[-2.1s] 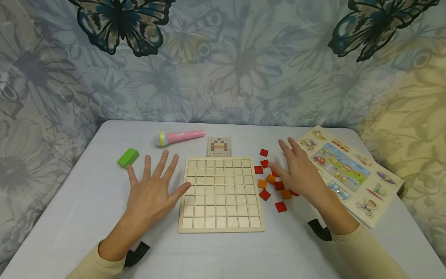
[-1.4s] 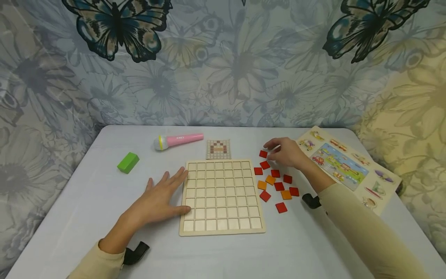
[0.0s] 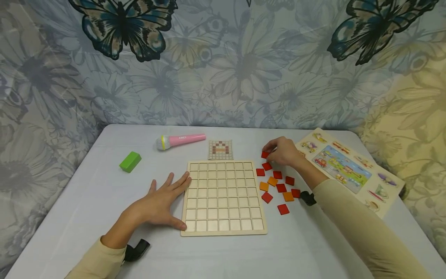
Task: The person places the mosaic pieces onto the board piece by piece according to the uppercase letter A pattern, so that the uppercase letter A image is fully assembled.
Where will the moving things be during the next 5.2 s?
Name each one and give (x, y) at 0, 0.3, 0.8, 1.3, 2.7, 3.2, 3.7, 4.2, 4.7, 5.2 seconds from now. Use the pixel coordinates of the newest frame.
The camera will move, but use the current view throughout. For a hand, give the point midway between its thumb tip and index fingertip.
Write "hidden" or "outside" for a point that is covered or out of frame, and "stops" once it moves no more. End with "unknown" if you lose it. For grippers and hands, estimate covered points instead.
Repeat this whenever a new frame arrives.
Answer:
red square mosaic tile: (265, 155) (265, 155) (261, 154) (257, 154) (230, 164) (224, 165) stops
right hand: (271, 155) (271, 155) (268, 155) (264, 154) (236, 164) (231, 166) (228, 167) (228, 167) (228, 168) (230, 164)

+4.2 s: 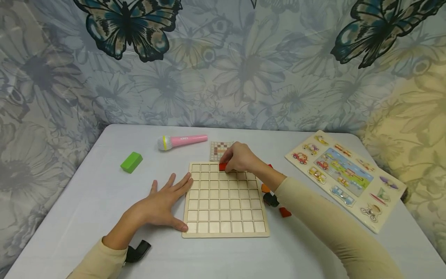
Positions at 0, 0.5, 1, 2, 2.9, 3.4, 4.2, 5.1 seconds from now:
red square mosaic tile: (262, 175) (262, 175) (262, 175) (262, 175) (262, 174) (262, 174) (263, 171) (251, 172)
right hand: (229, 169) (229, 169) (231, 165) (259, 167) (268, 174) (268, 175) (269, 172) (256, 173)

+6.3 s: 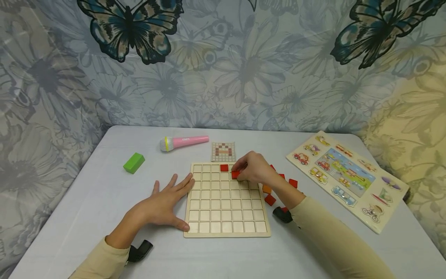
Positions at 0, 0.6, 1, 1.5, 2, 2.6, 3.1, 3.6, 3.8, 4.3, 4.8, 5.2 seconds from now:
red square mosaic tile: (272, 167) (272, 167) (272, 167) (272, 167) hidden hidden (270, 169) (270, 169) (269, 168) (268, 167) (266, 167) (260, 167)
right hand: (241, 177) (240, 178) (239, 179) (241, 177) (251, 171) (269, 166) (276, 169) (276, 170) (275, 170) (274, 168) (271, 168) (266, 168)

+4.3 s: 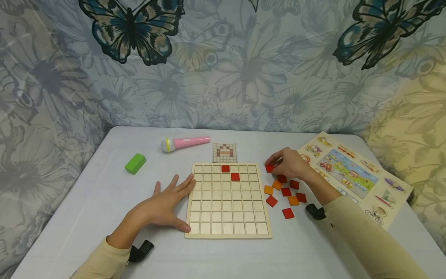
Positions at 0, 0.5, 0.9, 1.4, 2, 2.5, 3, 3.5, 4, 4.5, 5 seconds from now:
red square mosaic tile: (269, 168) (267, 168) (261, 168) (246, 170) (229, 174) (220, 176) stops
right hand: (276, 170) (273, 169) (267, 169) (252, 172) (235, 176) (227, 178) (224, 178) (223, 179) (224, 177) (236, 171) (255, 172)

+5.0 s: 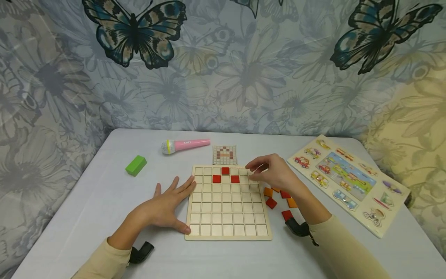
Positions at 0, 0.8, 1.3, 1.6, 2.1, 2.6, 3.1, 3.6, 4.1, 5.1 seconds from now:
red square mosaic tile: (281, 181) (281, 181) (281, 181) (281, 181) (281, 181) (282, 181) (281, 180) (280, 178) (274, 178) (253, 181)
right hand: (255, 174) (282, 173) (287, 177) (287, 179) (286, 183) (288, 183) (287, 182) (286, 180) (281, 179) (259, 182)

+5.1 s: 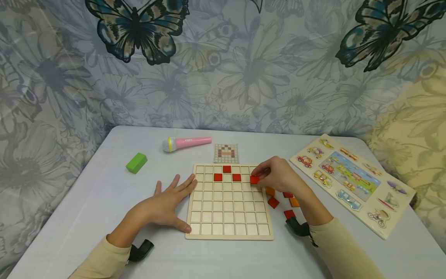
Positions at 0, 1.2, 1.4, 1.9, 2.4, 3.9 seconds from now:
red square mosaic tile: (255, 180) (248, 186) stops
right hand: (261, 181) (255, 188) (255, 188) (254, 189) (254, 189) (291, 181)

